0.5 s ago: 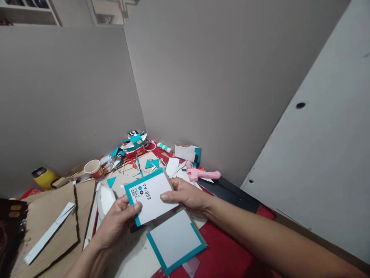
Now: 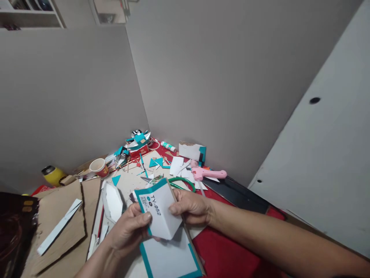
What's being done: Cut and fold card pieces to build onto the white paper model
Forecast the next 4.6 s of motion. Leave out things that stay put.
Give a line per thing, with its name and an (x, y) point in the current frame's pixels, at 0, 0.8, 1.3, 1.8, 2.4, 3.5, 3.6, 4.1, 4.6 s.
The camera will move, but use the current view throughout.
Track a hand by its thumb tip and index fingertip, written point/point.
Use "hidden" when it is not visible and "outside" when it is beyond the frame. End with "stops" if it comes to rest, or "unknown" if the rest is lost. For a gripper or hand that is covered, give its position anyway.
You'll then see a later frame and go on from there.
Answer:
white and teal card printed TY-952: (158, 208) (152, 191) (154, 182) (154, 199) (155, 197) (124, 184) (123, 184) (129, 193) (108, 179)
blank white card with teal border: (172, 255) (172, 255) (172, 255) (195, 252) (207, 246) (176, 165) (174, 161) hidden hidden
white card scrap with teal strip: hidden hidden hidden hidden hidden (125, 166) (125, 166) (125, 166) (162, 183)
left hand: (154, 215)/(163, 209) (138, 192)/(139, 185) (142, 201)/(138, 182) (142, 209)/(156, 191) (143, 206)/(155, 191) (127, 184)/(126, 181) (126, 184)/(126, 181) (128, 187)/(131, 181) (105, 179)/(108, 178)
right hand: (174, 213)/(152, 206) (160, 190)/(154, 183) (161, 181)/(158, 178) (158, 201)/(155, 197) (162, 193)/(169, 198) (187, 130)/(178, 126) (175, 133)/(170, 130) (143, 189)/(147, 186) (161, 166)/(166, 175)

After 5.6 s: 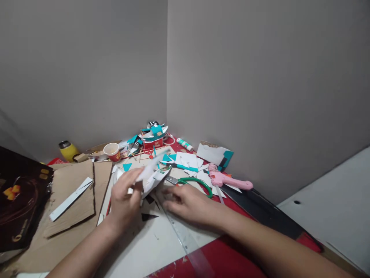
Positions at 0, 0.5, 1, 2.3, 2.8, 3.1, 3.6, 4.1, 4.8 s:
white and teal card printed TY-952: (149, 170) (152, 171) (125, 168) (123, 177) (120, 183) (120, 185) (118, 188) (123, 188) (122, 183)
white paper boat model: (126, 187) (126, 187) (126, 187) (121, 203) (122, 205) (123, 205) (125, 206) (125, 204) (124, 202)
left hand: (141, 181)/(146, 174) (136, 181)/(144, 166) (117, 171)/(122, 157) (110, 181)/(110, 172) (116, 187)/(119, 181) (117, 189)/(119, 180) (117, 190)/(122, 182) (117, 190)/(121, 174) (118, 191)/(123, 175)
right hand: (166, 205)/(165, 204) (169, 188)/(170, 157) (136, 171)/(133, 171) (130, 186)/(117, 177) (126, 191)/(118, 187) (127, 193)/(121, 191) (125, 200)/(121, 196) (129, 198)/(115, 181) (124, 193)/(119, 189)

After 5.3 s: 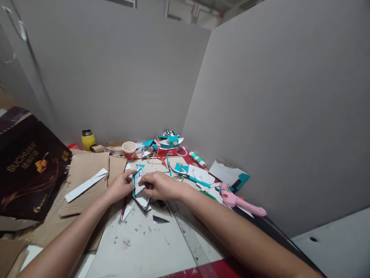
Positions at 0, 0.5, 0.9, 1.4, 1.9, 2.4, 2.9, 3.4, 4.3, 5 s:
white and teal card printed TY-952: (139, 181) (140, 182) (141, 182) (146, 175) (148, 175) (148, 171) (147, 174) (143, 176) stops
left hand: (134, 185)/(138, 172) (134, 185)/(138, 171) (138, 197)/(142, 172) (136, 187)/(143, 172) (138, 185)/(143, 168) (142, 182)/(142, 165) (141, 185)/(142, 170) (141, 189)/(141, 182) (139, 191)/(140, 189) (139, 191)/(140, 180)
right hand: (147, 191)/(140, 188) (146, 192)/(143, 193) (144, 192)/(141, 189) (158, 175)/(153, 167) (146, 187)/(151, 179) (149, 189)/(148, 166) (149, 191)/(148, 189) (149, 191)/(149, 194) (149, 191)/(149, 188) (150, 191)/(150, 190)

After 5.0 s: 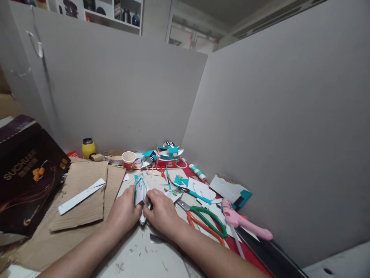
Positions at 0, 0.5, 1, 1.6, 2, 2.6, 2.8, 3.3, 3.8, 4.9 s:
white and teal card printed TY-952: (140, 191) (142, 190) (142, 186) (157, 179) (141, 181) (153, 183) (150, 185) (142, 184) (135, 179) (134, 176)
white paper boat model: (143, 215) (142, 214) (135, 209) stops
left hand: (136, 205)/(138, 192) (135, 203)/(139, 191) (135, 191)/(139, 180) (141, 179)/(142, 178) (140, 179)/(133, 172) (150, 185)/(148, 182) (150, 188)/(146, 185) (144, 181)/(140, 179) (138, 178)/(136, 181) (134, 176)/(135, 171)
right hand: (148, 205)/(148, 205) (148, 205)/(149, 205) (154, 193)/(152, 195) (164, 203)/(161, 199) (162, 212)/(158, 203) (161, 188)/(156, 189) (161, 188)/(157, 190) (153, 183)/(149, 189) (223, 233)/(212, 225) unknown

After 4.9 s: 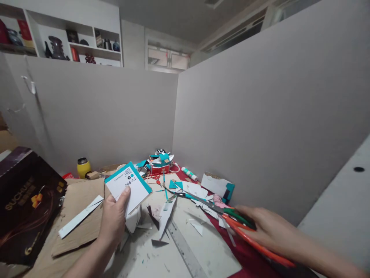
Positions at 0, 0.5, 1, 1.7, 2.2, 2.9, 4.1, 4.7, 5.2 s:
white and teal card printed TY-952: (128, 188) (122, 187) (133, 192) (141, 198) (127, 202) (135, 207) (143, 211) (130, 191) (138, 192)
scissors with orange and green handles: hidden (181, 231) (177, 235) (181, 223) (173, 230) (176, 231) hidden (176, 232) (177, 235)
left hand: (128, 186)/(129, 182) (124, 185)/(122, 176) (136, 193)/(132, 185) (144, 198)/(142, 194) (135, 209)/(137, 207) (141, 207)/(145, 210) (150, 212)/(153, 216) (134, 189)/(130, 183) (141, 192)/(140, 183)

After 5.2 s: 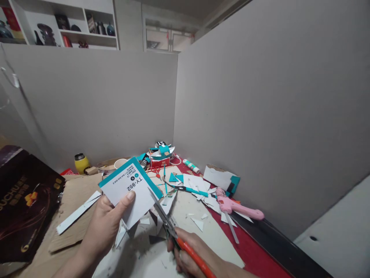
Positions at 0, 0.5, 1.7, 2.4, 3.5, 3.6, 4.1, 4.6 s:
white and teal card printed TY-952: (130, 191) (133, 195) (140, 210) (149, 224) outside (167, 253) (164, 214) (141, 210)
scissors with orange and green handles: (174, 234) (174, 236) (173, 237) (177, 238) (181, 236) (201, 213) (209, 210) hidden
left hand: (132, 192)/(134, 181) (135, 194)/(140, 185) (142, 196)/(144, 190) (153, 206)/(156, 206) outside (159, 214)/(162, 232) (162, 211)/(167, 225) (147, 203)/(150, 203)
right hand: (179, 254)/(170, 254) (178, 256)/(167, 252) (175, 255)/(178, 265) (176, 259)/(174, 261) (173, 264)/(178, 253) (182, 227)/(188, 223) (183, 224)/(188, 219) unknown

